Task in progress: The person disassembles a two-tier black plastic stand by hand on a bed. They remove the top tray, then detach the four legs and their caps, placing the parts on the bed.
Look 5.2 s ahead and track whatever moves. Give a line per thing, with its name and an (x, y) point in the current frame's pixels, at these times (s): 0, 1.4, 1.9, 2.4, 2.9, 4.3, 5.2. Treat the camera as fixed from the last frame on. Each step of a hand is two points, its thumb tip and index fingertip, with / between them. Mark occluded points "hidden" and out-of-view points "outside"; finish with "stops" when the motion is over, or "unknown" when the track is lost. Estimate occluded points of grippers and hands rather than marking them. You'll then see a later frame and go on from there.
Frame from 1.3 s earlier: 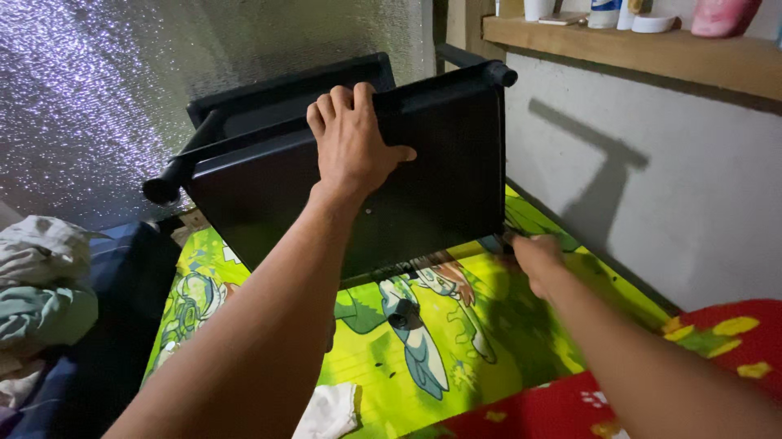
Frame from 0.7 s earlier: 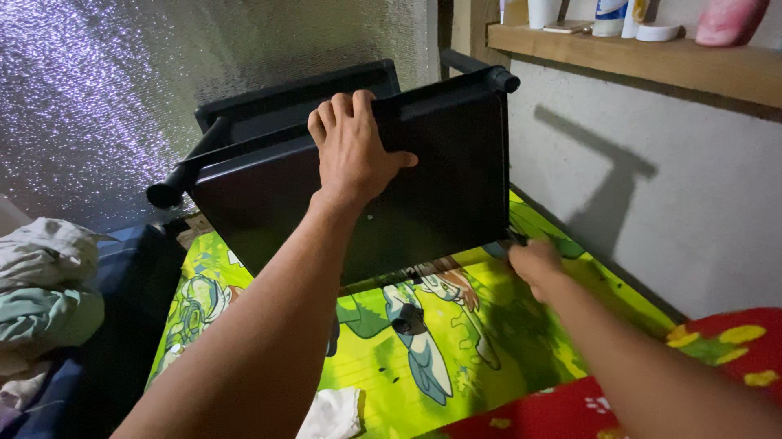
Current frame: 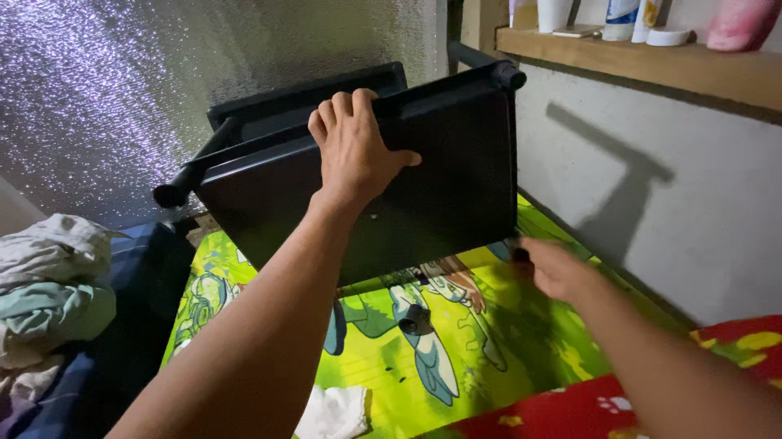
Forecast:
black plastic tray with legs: (370, 195) (368, 189) (368, 190) (367, 189) (366, 189) (358, 120) (314, 158)
black plastic leg cap: (518, 252) (513, 250) (516, 253) hidden hidden outside outside
left hand: (416, 160)/(370, 91) (417, 154)/(368, 88) (414, 155)/(365, 89) (415, 154)/(363, 90) (413, 150)/(362, 88) (298, 94)/(228, 110) (262, 135)/(196, 124)
right hand: (518, 239)/(509, 243) (506, 234)/(510, 251) (505, 218)/(503, 231) (496, 214)/(520, 256) (497, 216)/(518, 258) outside (414, 6)/outside

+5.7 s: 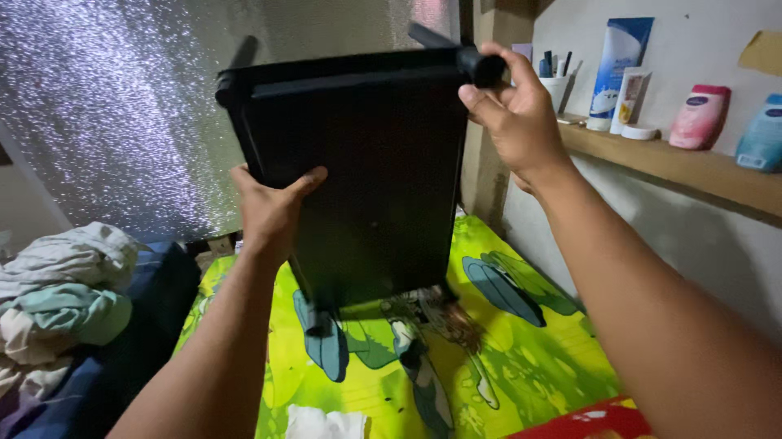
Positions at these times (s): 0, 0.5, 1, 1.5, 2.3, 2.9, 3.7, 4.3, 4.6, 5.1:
black plastic tray with legs: (363, 189) (367, 144) (379, 184) (383, 229) (371, 249) (364, 254) stops
black plastic leg cap: (447, 295) (539, 211) hidden hidden hidden (523, 205) stops
black plastic leg cap: (485, 68) (368, 148) (259, 222) stops
left hand: (319, 171)/(256, 162) (298, 173)/(291, 170) (306, 225)/(313, 238) (315, 261)/(338, 268) (313, 275)/(317, 293) (480, 193)/(457, 151) (500, 201)/(466, 180) stops
right hand: (464, 92)/(478, 49) (515, 158)/(566, 159) (538, 174)/(540, 178) (527, 169)/(536, 171) (498, 177)/(508, 178) (509, 181)/(508, 194) (505, 177)/(512, 198) (499, 180)/(503, 199) (498, 176)/(503, 198) (493, 190)/(496, 200)

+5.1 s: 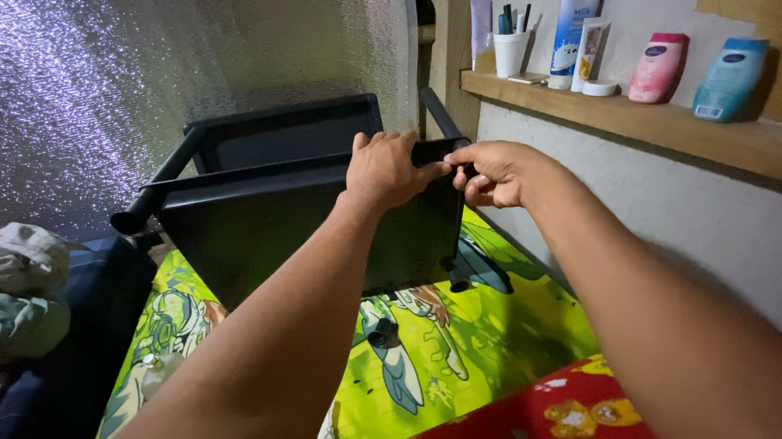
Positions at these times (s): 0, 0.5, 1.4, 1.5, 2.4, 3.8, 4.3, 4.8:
black plastic leg cap: (472, 168) (466, 163) (471, 159) (472, 162) hidden hidden (447, 242) (389, 335)
left hand: (447, 170)/(413, 145) (433, 170)/(416, 138) (442, 166)/(413, 138) (444, 165)/(413, 137) (442, 166)/(411, 140) (439, 163)/(404, 142) (418, 183)/(385, 137) (379, 192)/(349, 136)
right hand: (447, 158)/(451, 169) (446, 151)/(456, 160) (461, 139)/(456, 150) (457, 141)/(453, 156) (436, 137)/(474, 140) (433, 141)/(474, 167) (443, 215)/(444, 234) (387, 318)/(413, 331)

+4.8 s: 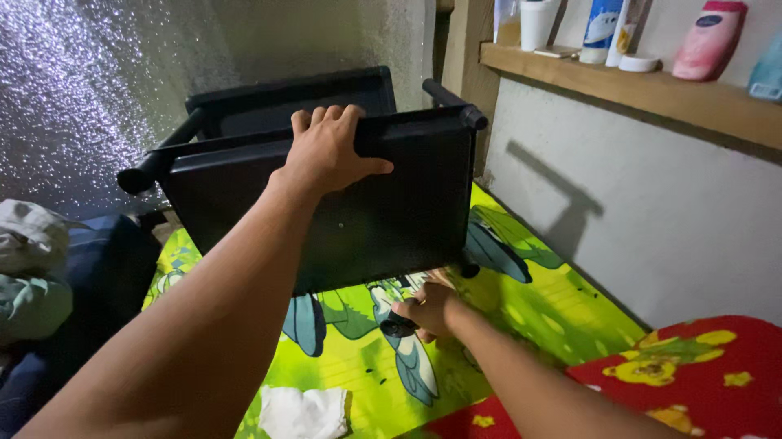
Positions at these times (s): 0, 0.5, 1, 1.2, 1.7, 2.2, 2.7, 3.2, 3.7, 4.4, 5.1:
black plastic tray with legs: (328, 207) (325, 213) (325, 213) (325, 213) (325, 213) (321, 203) (308, 203) (310, 203) (309, 199) (308, 213) (308, 213)
black plastic leg cap: (397, 326) (352, 307) stops
black plastic leg cap: (469, 268) (469, 268) (469, 268) (469, 268) hidden hidden hidden hidden hidden (433, 272) (398, 312)
left hand: (388, 175)/(358, 113) (408, 209)/(404, 207) (381, 347)/(348, 303) (380, 357)/(345, 320) (417, 286)/(410, 290) (394, 250)/(405, 265) (390, 241)/(415, 259) (390, 253)/(418, 263) (393, 252)/(416, 255) (397, 260)/(410, 266) (355, 308)/(347, 299)
right hand: (394, 306)/(420, 320) (447, 271)/(461, 281) (463, 270)/(494, 247) (460, 259)/(489, 242) (447, 251)/(455, 262) (452, 234)/(467, 247) (436, 245)/(435, 267) (434, 242)/(441, 269) (435, 245)/(442, 274) (423, 276)/(418, 260) (381, 332)/(401, 311)

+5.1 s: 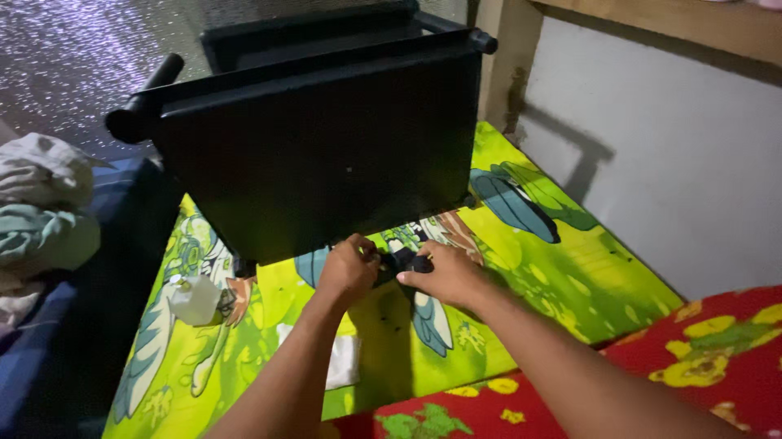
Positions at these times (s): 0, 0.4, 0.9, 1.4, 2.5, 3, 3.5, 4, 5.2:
black plastic tray with legs: (332, 152) (332, 152) (332, 152) (333, 154) (409, 148) (421, 146) (423, 146) (427, 144) (434, 148)
black plastic leg cap: (419, 262) (396, 258) stops
black plastic leg cap: (128, 124) (128, 124) (128, 124) (130, 123) (226, 100) (224, 109) (238, 113) (242, 111) hidden
left hand: (375, 257)/(367, 248) (264, 211)/(243, 226) (79, 134)/(130, 153) (119, 99)/(160, 120) (226, 84)/(226, 91) (203, 92)/(235, 99) (231, 95)/(260, 106) (252, 94)/(260, 99) (285, 127)/(280, 123)
right hand: (402, 281)/(422, 263) (412, 233)/(445, 221) (492, 87)/(529, 96) (485, 45)/(489, 46) (554, 5)/outside (238, 100)/(224, 67) (242, 68)/(234, 60) (251, 81)/(247, 84) (261, 83)/(283, 89)

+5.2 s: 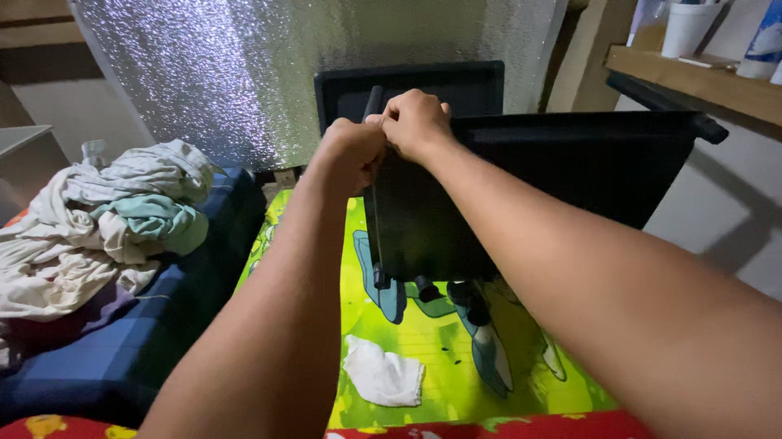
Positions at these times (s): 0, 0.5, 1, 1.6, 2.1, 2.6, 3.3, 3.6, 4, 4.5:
black plastic leg cap: (477, 312) (477, 312) (477, 312) (477, 312) hidden hidden (441, 298) (455, 294) stops
black plastic leg cap: (428, 290) (428, 290) (428, 290) hidden hidden (425, 309) (411, 299) (405, 294) (398, 288) (337, 304)
black plastic leg cap: hidden (370, 150) (378, 246) (416, 276) (432, 282) (400, 286) (398, 292) (395, 290) (333, 294) (291, 308)
left hand: (381, 158)/(378, 155) (381, 136)/(376, 143) (399, 248)/(387, 252) (432, 279)/(417, 277) (448, 281)/(442, 285) (417, 292)/(421, 293) (418, 299)/(417, 300) (413, 290)/(410, 306) (350, 302)/(332, 294) (303, 317)/(289, 310)
right hand: (370, 119)/(386, 126) (371, 115)/(387, 122) (422, 112)/(442, 105) (475, 235)/(485, 245) (456, 310)/(450, 278) (426, 295)/(417, 293) (450, 290)/(454, 286) (463, 288)/(470, 271) (386, 300)/(395, 276) (332, 315)/(341, 292)

